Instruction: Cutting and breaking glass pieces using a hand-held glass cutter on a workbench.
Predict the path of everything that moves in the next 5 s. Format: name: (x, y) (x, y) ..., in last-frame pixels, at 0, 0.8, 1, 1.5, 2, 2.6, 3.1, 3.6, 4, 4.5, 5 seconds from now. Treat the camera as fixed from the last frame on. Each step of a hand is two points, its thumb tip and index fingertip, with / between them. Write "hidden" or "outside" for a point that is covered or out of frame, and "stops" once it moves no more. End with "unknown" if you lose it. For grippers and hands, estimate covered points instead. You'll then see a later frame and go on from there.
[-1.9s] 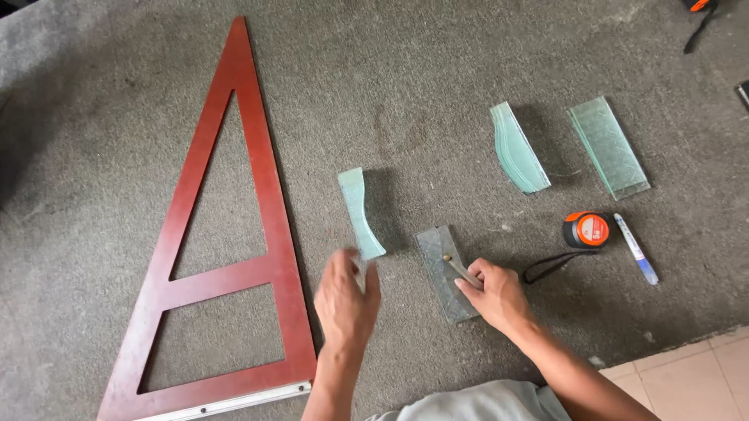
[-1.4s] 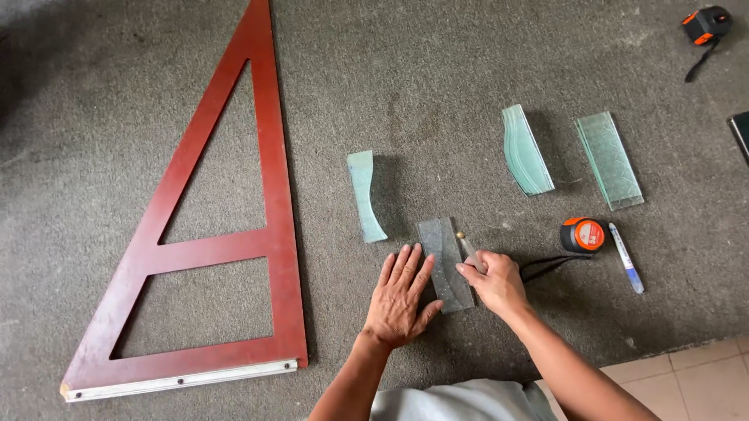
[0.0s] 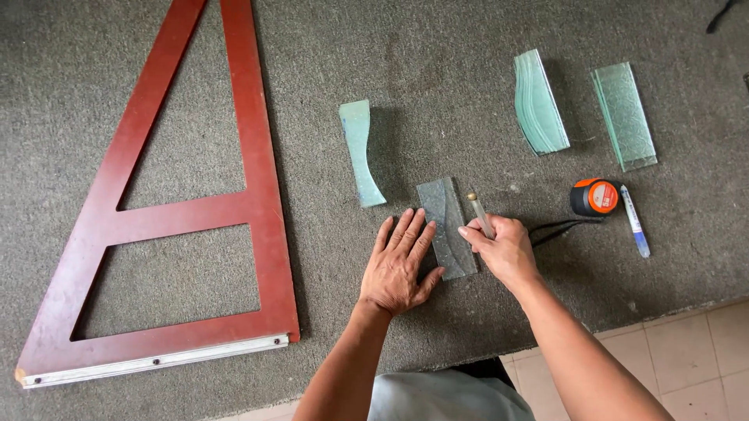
glass cutter with brass end: (482, 219) (484, 219) (486, 218) (512, 211) (557, 215) (506, 206) (488, 196) (489, 194) (488, 192) (490, 195) (489, 198)
right hand: (465, 234)/(467, 239) (464, 233)/(467, 238) (466, 234)/(469, 239) (486, 216)/(482, 239) (584, 187)/(525, 205) (472, 190)/(477, 192) (459, 181)/(466, 185) (462, 179)/(468, 184) (463, 177)/(467, 183) (464, 181)/(470, 184) (464, 182)/(467, 191)

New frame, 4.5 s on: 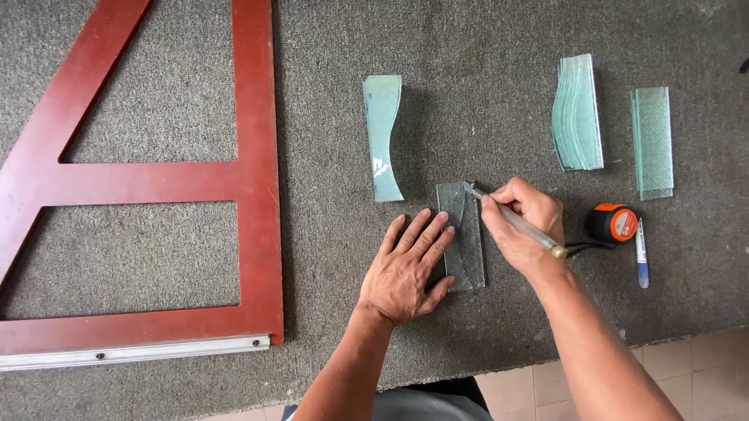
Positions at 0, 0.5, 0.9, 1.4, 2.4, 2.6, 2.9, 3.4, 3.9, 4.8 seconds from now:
glass cutter with brass end: (515, 220) (514, 224) (512, 226) (506, 234) (504, 270) (505, 273) (504, 283) (510, 294) (514, 305) (534, 293)
left hand: (449, 282)/(451, 227) (449, 281)/(452, 227) (450, 282)/(452, 228) (448, 281)/(452, 227) (453, 281)/(450, 223) (453, 282)/(450, 223) (452, 281)/(450, 221) (449, 276)/(446, 218) (447, 271)/(447, 212) (444, 260)/(444, 201)
right hand: (488, 199)/(494, 204) (488, 200)/(491, 212) (489, 201)/(492, 215) (489, 209)/(490, 224) (485, 243)/(487, 260) (480, 246)/(483, 263) (481, 252)/(484, 270) (482, 265)/(485, 284) (486, 278)/(492, 297) (509, 277)/(500, 279)

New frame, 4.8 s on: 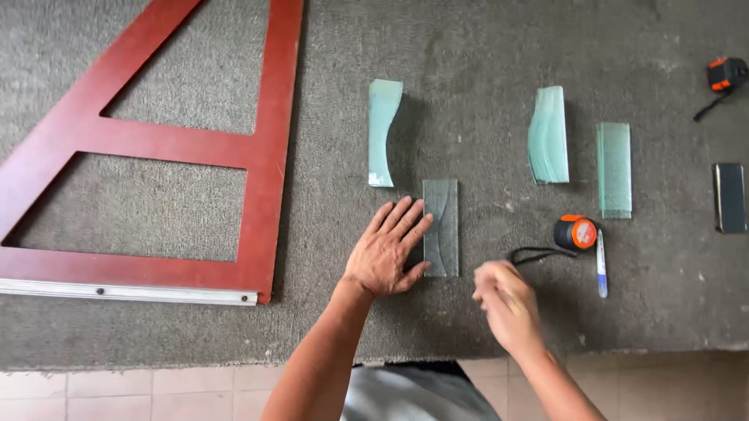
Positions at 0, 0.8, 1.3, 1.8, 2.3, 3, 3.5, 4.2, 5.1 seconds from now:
glass cutter with brass end: (503, 298) (498, 283) (511, 284) (516, 282) (519, 280) (561, 210) (582, 189) (555, 154) (559, 167)
rectangular textured glass piece: (440, 228) (458, 224) (488, 228) (499, 223) (500, 222) hidden hidden hidden hidden
concave curved glass piece: hidden hidden hidden hidden hidden (372, 147) (362, 149) (372, 148) (363, 168)
convex curved glass piece: hidden hidden hidden hidden hidden (572, 165) (573, 152) (567, 140) (565, 159)
left hand: (425, 264)/(428, 211) (450, 273)/(445, 292) (467, 267)/(469, 293) (479, 263)/(478, 296) (478, 262)/(488, 289) (387, 202)/(388, 228) (367, 190)/(351, 222) (390, 144)/(356, 82) (378, 156)/(358, 92)
right hand: (482, 282)/(474, 285) (465, 272)/(473, 277) (487, 273)/(486, 298) (494, 269)/(489, 295) (497, 267)/(495, 294) (547, 211)/(545, 233) (560, 189)/(566, 214) (535, 169)/(558, 166) (545, 171)/(560, 173)

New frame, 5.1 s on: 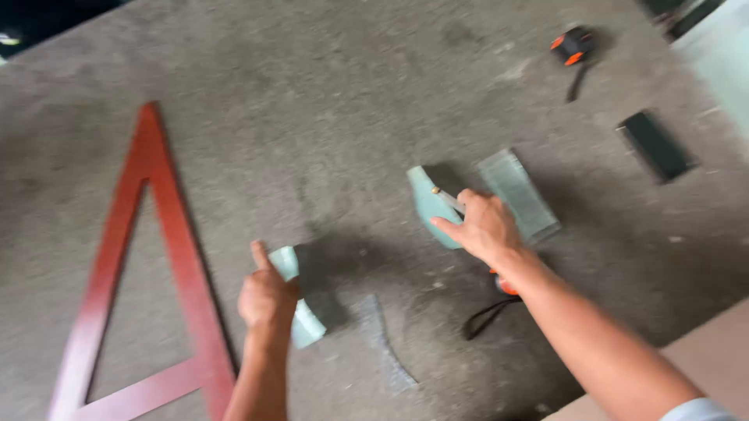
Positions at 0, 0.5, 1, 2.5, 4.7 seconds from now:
glass cutter with brass end: (456, 205) (556, 195) (470, 326) outside (668, 360)
rectangular textured glass piece: (520, 194) (536, 192) (439, 318) hidden (443, 324)
concave curved glass piece: (295, 294) (308, 288) (300, 246) stops
left hand: (298, 281)/(255, 244) (313, 281)/(258, 237) outside/(315, 405) (582, 406)/(591, 399) outside
right hand: (442, 218)/(465, 206) (528, 218)/(557, 203) (450, 338)/(472, 320) outside (654, 406)/(648, 409)

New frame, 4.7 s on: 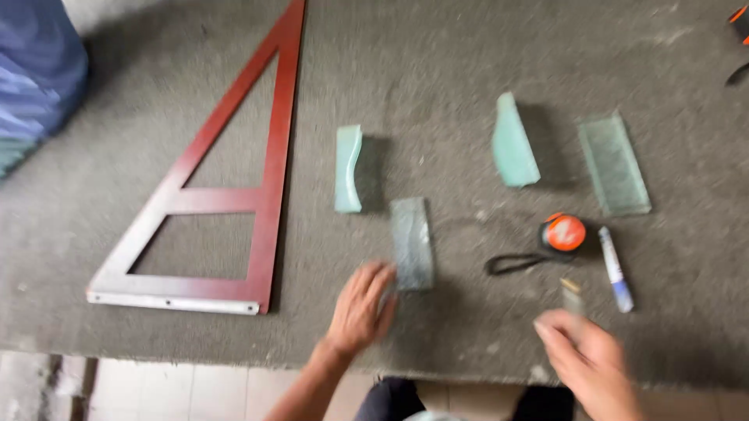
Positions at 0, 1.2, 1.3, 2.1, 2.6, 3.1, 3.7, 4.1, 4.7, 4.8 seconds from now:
glass cutter with brass end: (573, 310) (457, 225) (456, 224) (460, 226) (461, 224) (462, 207) (458, 166) (451, 175) stops
left hand: (394, 294)/(393, 265) (405, 239)/(400, 195) (406, 240)/(401, 196) (408, 241)/(406, 205) (411, 243)/(407, 206) (409, 238)/(404, 201) (402, 226)/(402, 191) stops
right hand: (547, 334)/(542, 335) (433, 235)/(437, 240) (433, 235)/(436, 240) (436, 238)/(439, 241) (436, 235)/(439, 240) (449, 211)/(443, 232) (436, 161)/(440, 163) (427, 168)/(430, 165) (428, 162)/(432, 167) (428, 162)/(432, 167)

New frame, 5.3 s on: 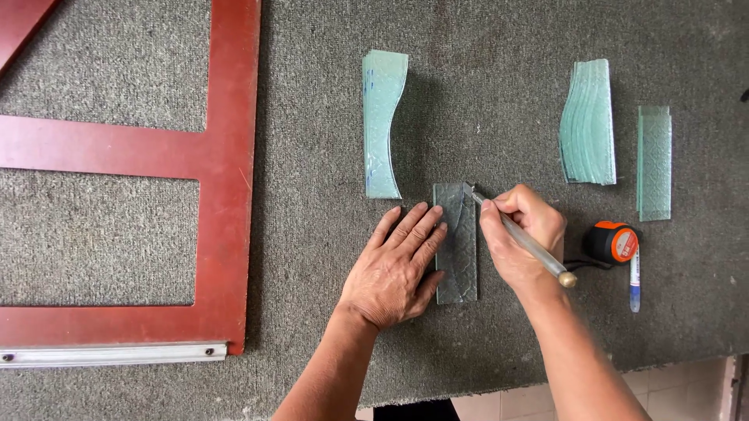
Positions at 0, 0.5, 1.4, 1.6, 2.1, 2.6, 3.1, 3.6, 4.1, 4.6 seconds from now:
glass cutter with brass end: (521, 235) (518, 239) (507, 273) (505, 282) (503, 296) (504, 313) (512, 330) (516, 328) hidden hidden
left hand: (441, 277)/(445, 223) (441, 277)/(446, 224) (440, 276)/(445, 223) (439, 274)/(444, 221) (438, 269)/(444, 216) (432, 264)/(435, 214) (429, 262)/(435, 208) (412, 253)/(416, 198) unknown
right hand: (493, 205)/(495, 218) (491, 206)/(492, 221) (486, 240)/(483, 256) (485, 248)/(482, 266) (477, 261)/(476, 280) (470, 279)/(480, 298) (475, 300)/(492, 318) (479, 311)/(491, 316) unknown

